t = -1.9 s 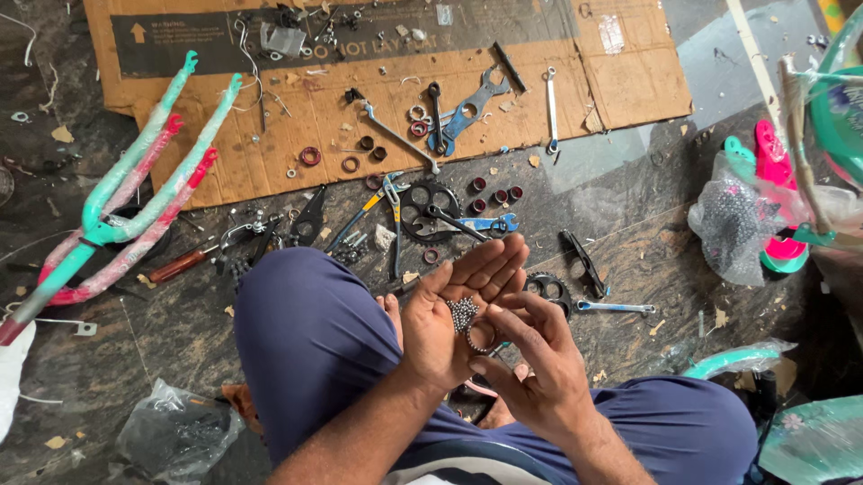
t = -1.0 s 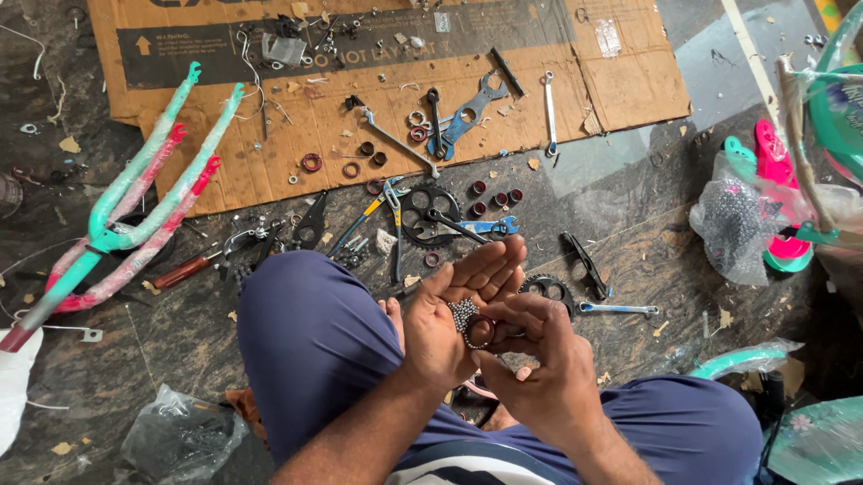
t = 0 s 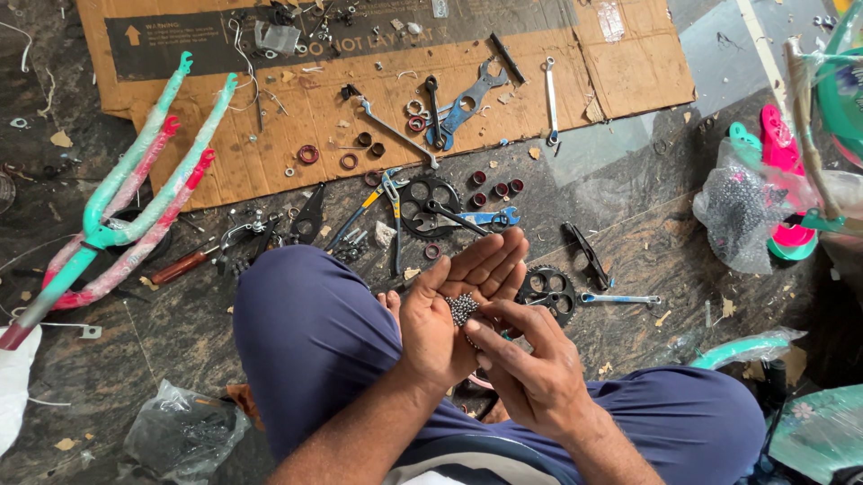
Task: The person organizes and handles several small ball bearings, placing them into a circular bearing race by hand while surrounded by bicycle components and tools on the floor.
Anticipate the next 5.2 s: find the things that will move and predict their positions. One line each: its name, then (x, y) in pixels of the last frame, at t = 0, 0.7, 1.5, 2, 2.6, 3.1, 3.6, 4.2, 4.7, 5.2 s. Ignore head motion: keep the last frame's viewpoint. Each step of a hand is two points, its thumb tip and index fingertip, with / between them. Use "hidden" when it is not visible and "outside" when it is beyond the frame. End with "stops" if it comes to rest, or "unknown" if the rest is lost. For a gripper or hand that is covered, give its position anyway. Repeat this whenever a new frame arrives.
right hand: (484, 360)/(471, 325) (481, 358)/(480, 311) (470, 357)/(494, 292) (487, 351)/(473, 328) (485, 355)/(471, 317) (474, 356)/(493, 290) (479, 346)/(507, 284) (482, 356)/(474, 323) (484, 354)/(474, 321) (483, 355)/(468, 318)

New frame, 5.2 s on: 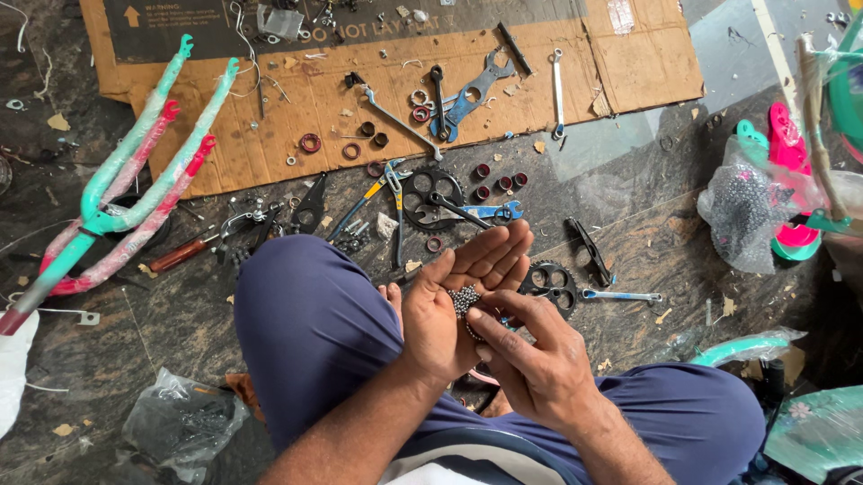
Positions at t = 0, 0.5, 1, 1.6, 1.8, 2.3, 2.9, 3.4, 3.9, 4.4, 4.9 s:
right hand: (486, 350)/(472, 312) (489, 350)/(472, 321) (483, 353)/(474, 316) (485, 360)/(469, 330) (477, 364)/(476, 324) (472, 375)/(475, 325) (491, 350)/(527, 286) (481, 342)/(523, 286) (486, 351)/(480, 319) stops

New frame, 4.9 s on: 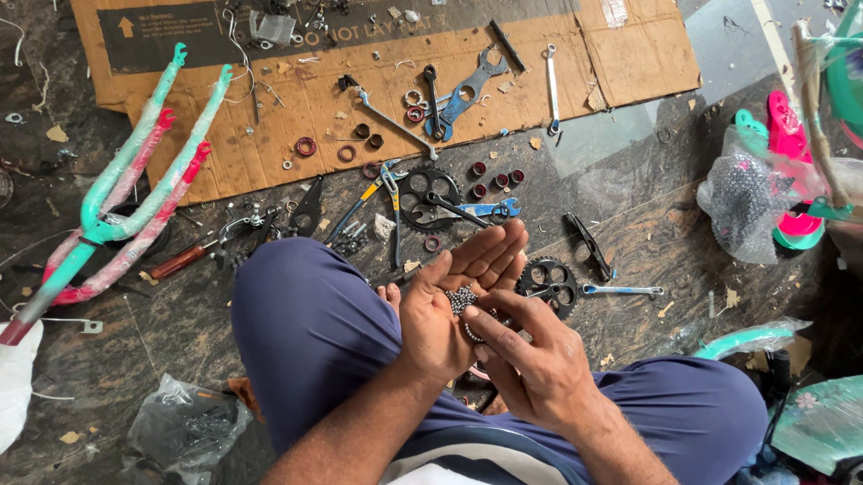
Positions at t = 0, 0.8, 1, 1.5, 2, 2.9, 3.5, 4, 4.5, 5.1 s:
right hand: (483, 351)/(471, 313) (480, 348)/(495, 290) (476, 350)/(497, 289) (475, 342)/(515, 271) (481, 351)/(470, 317) (487, 344)/(478, 315) (474, 354)/(506, 288) (487, 345)/(529, 270) (481, 347)/(512, 290) (483, 348)/(476, 312)

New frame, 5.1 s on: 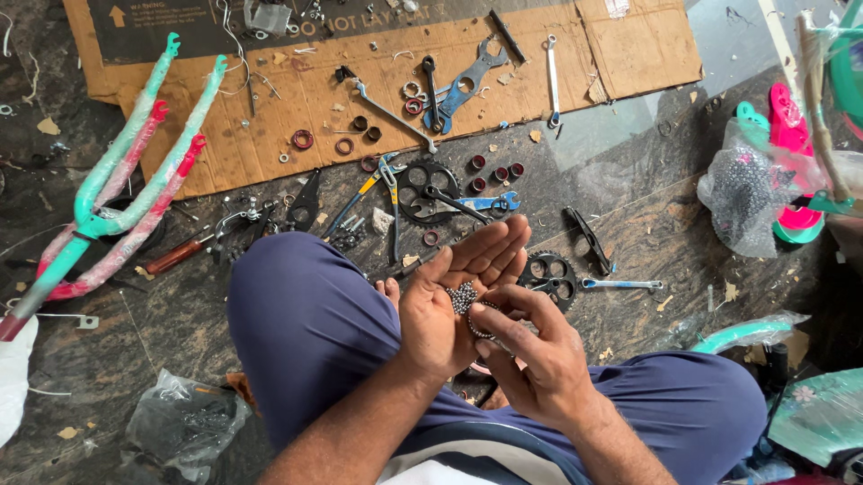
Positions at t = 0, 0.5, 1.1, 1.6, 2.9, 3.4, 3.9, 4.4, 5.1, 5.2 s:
pile of small steel ball bearings: (461, 296) (462, 298) (457, 298) (460, 298) (398, 237) (395, 225) (475, 274) (476, 293) (485, 304) (484, 302)
dark red circular bearing race: (485, 321) (486, 321) (485, 321) (486, 320) (453, 272) (453, 272) hidden hidden hidden hidden
dark red circular bearing race: (430, 238) (430, 238) (430, 238) (430, 238) (430, 238) (438, 239) (519, 297) (496, 311) (504, 333) (504, 329)
left hand: (441, 250)/(501, 228) (441, 252)/(499, 229) (443, 255)/(499, 230) (440, 251)/(497, 228) (335, 199)/(401, 150) (342, 185)/(408, 139) (439, 223)/(502, 191) (447, 240)/(513, 213) (462, 251)/(526, 229) (464, 253)/(526, 229)
right hand: (482, 344)/(476, 309) (480, 347)/(485, 300) (481, 350)/(474, 298) (477, 347)/(518, 279) (433, 260)/(444, 236) (433, 245)/(447, 220) (525, 331)/(562, 265) (496, 337)/(538, 291) (504, 352)/(495, 317) (501, 352)/(496, 318)

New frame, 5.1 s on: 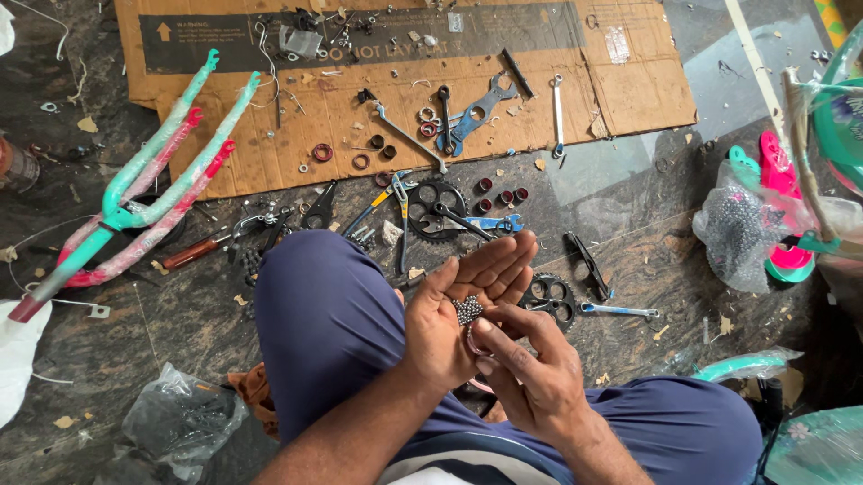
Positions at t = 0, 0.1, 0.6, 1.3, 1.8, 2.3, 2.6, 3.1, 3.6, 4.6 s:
right hand: (482, 357)/(474, 322) (479, 357)/(475, 323) (477, 363)/(504, 314) (484, 356)/(513, 307) (486, 358)/(478, 326) (484, 363)/(475, 332) (485, 363)/(480, 326) (481, 366)/(507, 306) (492, 367)/(534, 299) (485, 356)/(481, 325)

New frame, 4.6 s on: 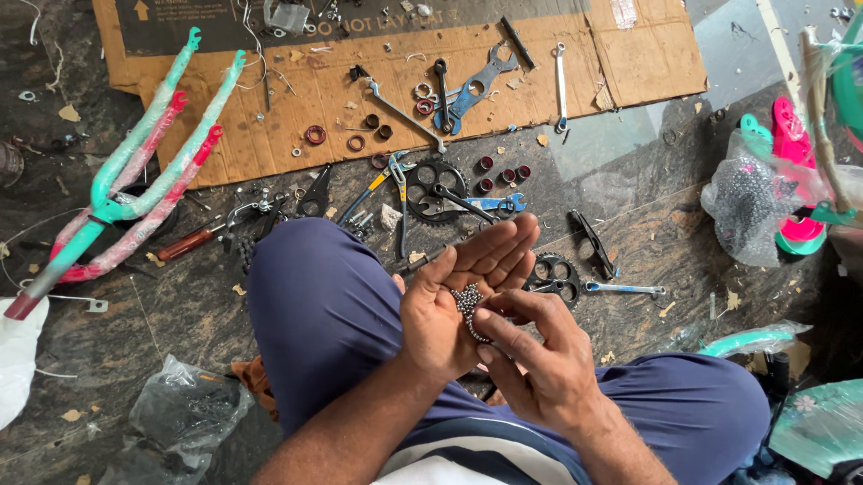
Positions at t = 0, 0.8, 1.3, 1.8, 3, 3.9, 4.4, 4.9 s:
right hand: (484, 342)/(480, 311) (485, 344)/(477, 312) (489, 353)/(470, 323) (476, 352)/(500, 296) (486, 348)/(524, 286) (488, 354)/(465, 326) (479, 346)/(474, 313) (483, 347)/(482, 310)

